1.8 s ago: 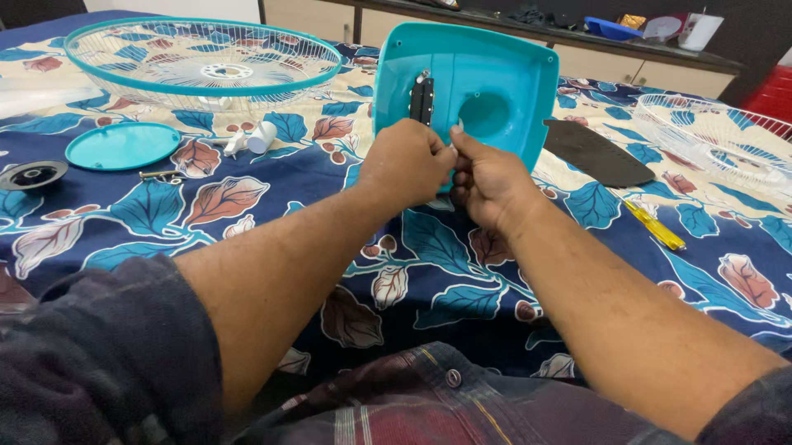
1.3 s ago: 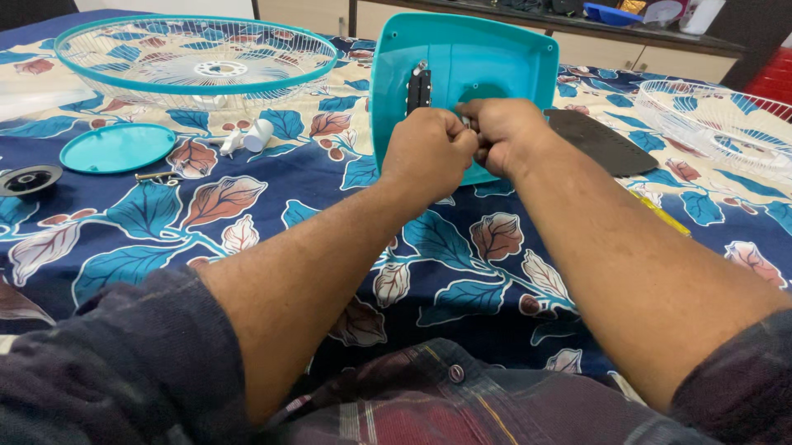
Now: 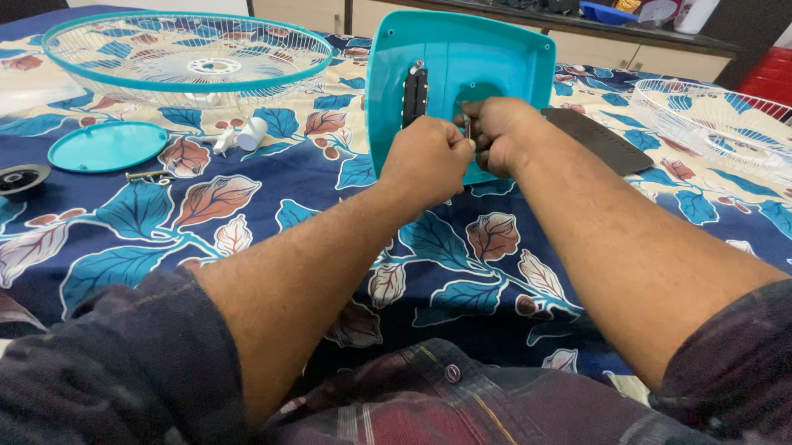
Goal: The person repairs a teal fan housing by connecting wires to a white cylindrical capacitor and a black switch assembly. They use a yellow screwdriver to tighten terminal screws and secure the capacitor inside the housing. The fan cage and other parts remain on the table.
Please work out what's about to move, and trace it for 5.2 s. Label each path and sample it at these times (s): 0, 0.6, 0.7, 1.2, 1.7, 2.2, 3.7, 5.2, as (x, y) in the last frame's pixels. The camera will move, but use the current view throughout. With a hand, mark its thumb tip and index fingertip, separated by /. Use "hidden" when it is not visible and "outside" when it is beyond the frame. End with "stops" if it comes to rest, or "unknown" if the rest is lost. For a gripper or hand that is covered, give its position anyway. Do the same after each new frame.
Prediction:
bundle of colored fan wires: (467, 126) (459, 145) (456, 147) (459, 142) (461, 140) (460, 145) (452, 156) (452, 156)
left hand: (467, 146)/(463, 165) (446, 189)/(439, 187) (446, 189)/(438, 188) (421, 161)/(428, 180) (423, 160)/(432, 177) (445, 182)/(425, 186) (318, 131)/(312, 130) (260, 139)/(233, 127)
right hand: (464, 103)/(462, 116) (460, 160)/(454, 173) (459, 162)/(453, 175) (476, 158)/(467, 168) (474, 159)/(473, 172) (458, 166)/(467, 172) (367, 145)/(366, 139) (513, 129)/(509, 133)

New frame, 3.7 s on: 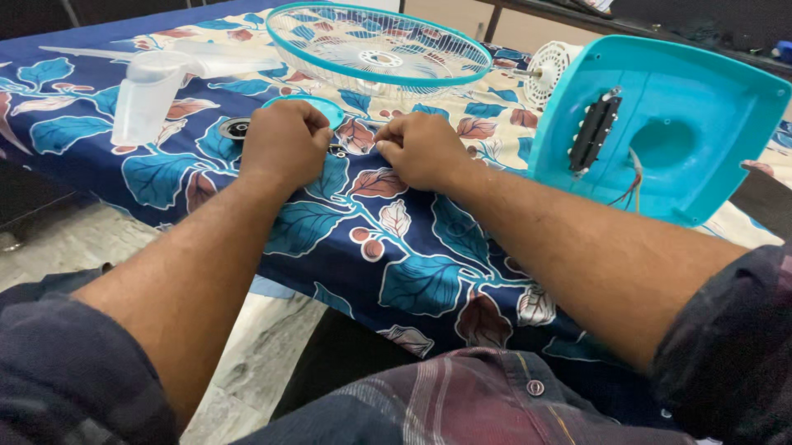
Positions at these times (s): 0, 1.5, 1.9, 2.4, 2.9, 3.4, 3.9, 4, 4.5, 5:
white cylindrical capacitor: hidden (263, 122) (227, 22) (423, 76) (441, 164) (383, 226) (368, 226) (363, 228) (361, 238) (375, 224)
bundle of colored fan wires: (635, 188) (635, 188) (635, 188) (635, 188) (635, 188) (635, 188) (635, 188) (635, 188) (635, 188) (461, 138)
left hand: (329, 131)/(323, 130) (271, 137)/(245, 124) (259, 19)/(236, 39) (420, 96)/(401, 85) (428, 177)/(426, 148) (374, 244)/(380, 214) (411, 185)/(414, 178) (402, 166)/(401, 172) (408, 186)/(392, 187) (428, 150)/(415, 161)
right hand: (377, 145)/(376, 140) (522, 134)/(519, 138) (534, 135)/(529, 129) (503, 98)/(468, 122) (485, 122)/(470, 136) (440, 183)/(444, 185) (486, 118)/(463, 144) (485, 148)/(497, 163) (479, 154)/(484, 139) (437, 179)/(445, 164)

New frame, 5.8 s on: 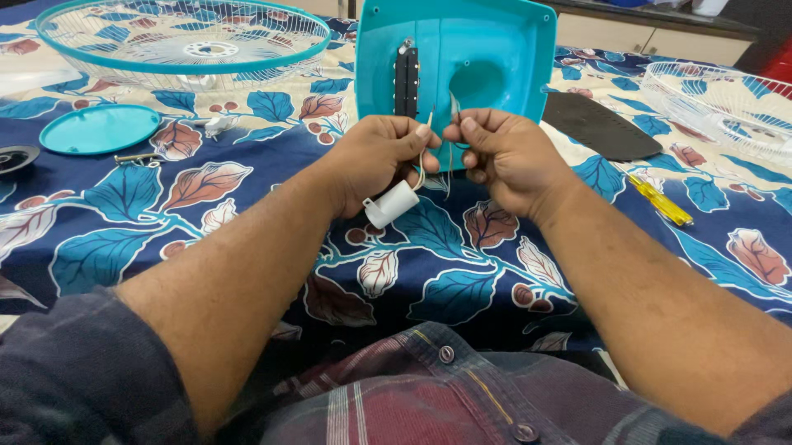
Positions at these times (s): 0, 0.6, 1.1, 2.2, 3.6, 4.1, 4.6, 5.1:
white cylindrical capacitor: (392, 204) (395, 216) (385, 210) (388, 215) (387, 217) (387, 217) (388, 221) (193, 136)
bundle of colored fan wires: (453, 127) (451, 124) (449, 134) (446, 135) (445, 143) (444, 145) (449, 138) (458, 122)
left hand: (428, 127)/(438, 146) (438, 139)/(437, 147) (432, 119)/(431, 142) (433, 137)/(423, 157) (439, 135)/(424, 164) (435, 137)/(436, 159) (443, 143)/(437, 170) (190, 61)/(199, 73)
right hand: (467, 119)/(456, 123) (451, 140)/(446, 142) (453, 128)/(448, 138) (450, 118)/(456, 134) (456, 120)/(464, 162) (444, 134)/(447, 143) (456, 113)/(478, 163) (433, 131)/(463, 159)

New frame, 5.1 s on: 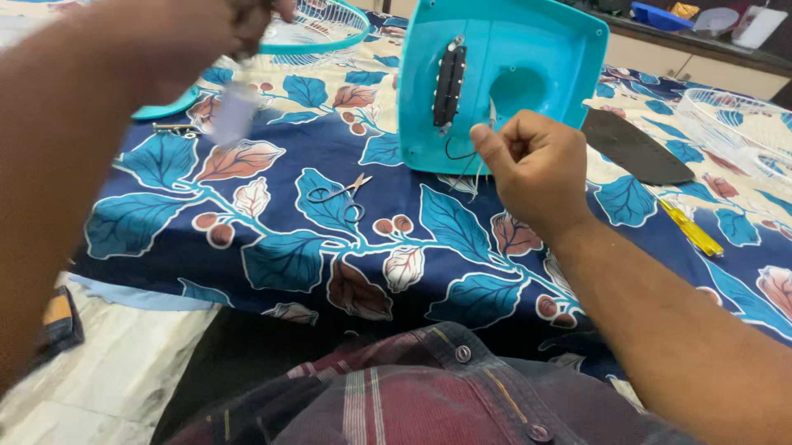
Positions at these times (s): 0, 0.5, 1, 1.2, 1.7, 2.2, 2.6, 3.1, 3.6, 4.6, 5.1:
white cylindrical capacitor: (233, 114) (60, 174) (175, 170) (204, 181) (287, 199) (393, 217) (399, 211) (413, 219) (417, 222) (418, 220) (411, 218)
small scissors: (343, 195) (353, 194) (380, 192) (391, 191) (421, 189) (507, 166) (502, 173) (538, 155) (522, 171) (516, 169) (607, 210)
left hand: (237, 39)/(244, 51) (144, 79)/(143, 97) (290, 147)/(290, 151) (300, 163)/(312, 170) (412, 168)/(397, 177) (495, 155)/(482, 178) (492, 148)/(481, 158) (508, 133)/(504, 151) (502, 151)/(502, 165) (504, 149)/(502, 163) (491, 138)/(489, 145)
right hand: (476, 129)/(502, 159) (358, 211)/(340, 189) (332, 222)/(322, 197) (333, 229)/(325, 200) (446, 196)/(435, 177) (534, 155)/(542, 148) (520, 181)/(512, 152) (534, 161)/(530, 145) (524, 189)/(514, 171) (516, 195)/(511, 180) (613, 214)/(618, 196)

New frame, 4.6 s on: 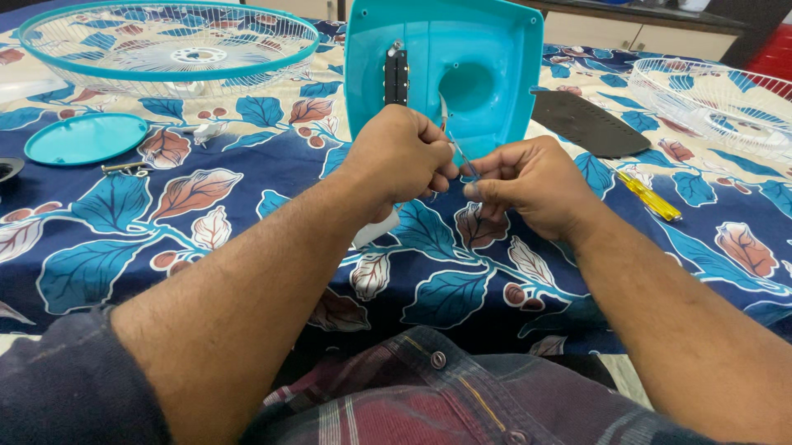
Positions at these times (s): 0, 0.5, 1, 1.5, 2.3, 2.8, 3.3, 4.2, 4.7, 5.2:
white cylindrical capacitor: (376, 227) (369, 227) (369, 233) (372, 242) (370, 250) (354, 239) (362, 235) (374, 224) (363, 214) (367, 215)
small scissors: (468, 167) (565, 196) hidden hidden hidden hidden hidden hidden hidden hidden
left hand: (450, 149)/(451, 162) (436, 139)/(436, 146) (430, 149)/(431, 159) (453, 171)/(444, 187) (457, 193)/(449, 212) (418, 161)/(426, 173) (414, 135)/(423, 141) (400, 118)/(410, 124) (372, 104)/(380, 109) (385, 109)/(392, 113)
right hand: (470, 192)/(465, 177) (570, 199)/(573, 181) (505, 152)/(501, 126) (454, 156)/(458, 159) (459, 182)/(465, 195) (453, 165)/(458, 172) (481, 130)/(474, 137) (465, 159)/(460, 151) (415, 183)/(410, 152) (428, 196)/(421, 189)

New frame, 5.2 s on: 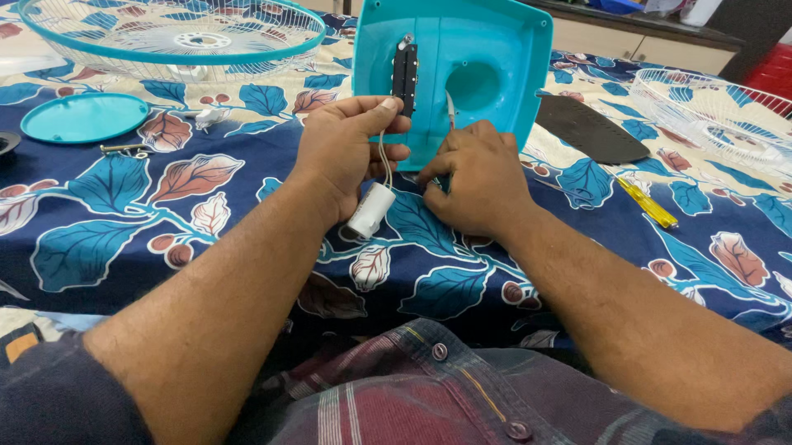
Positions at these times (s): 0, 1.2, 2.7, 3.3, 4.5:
white cylindrical capacitor: (371, 210) (412, 198) (405, 203) stops
bundle of colored fan wires: (452, 119) (456, 140) stops
left hand: (394, 104)/(400, 109) (457, 112)/(461, 116) (455, 115)/(455, 136) (456, 116)/(441, 143) (453, 118)/(451, 139)
right hand: (432, 194)/(425, 186) (473, 119)/(461, 124) (469, 125)/(472, 131) (466, 125)/(468, 99) (463, 125)/(467, 112)

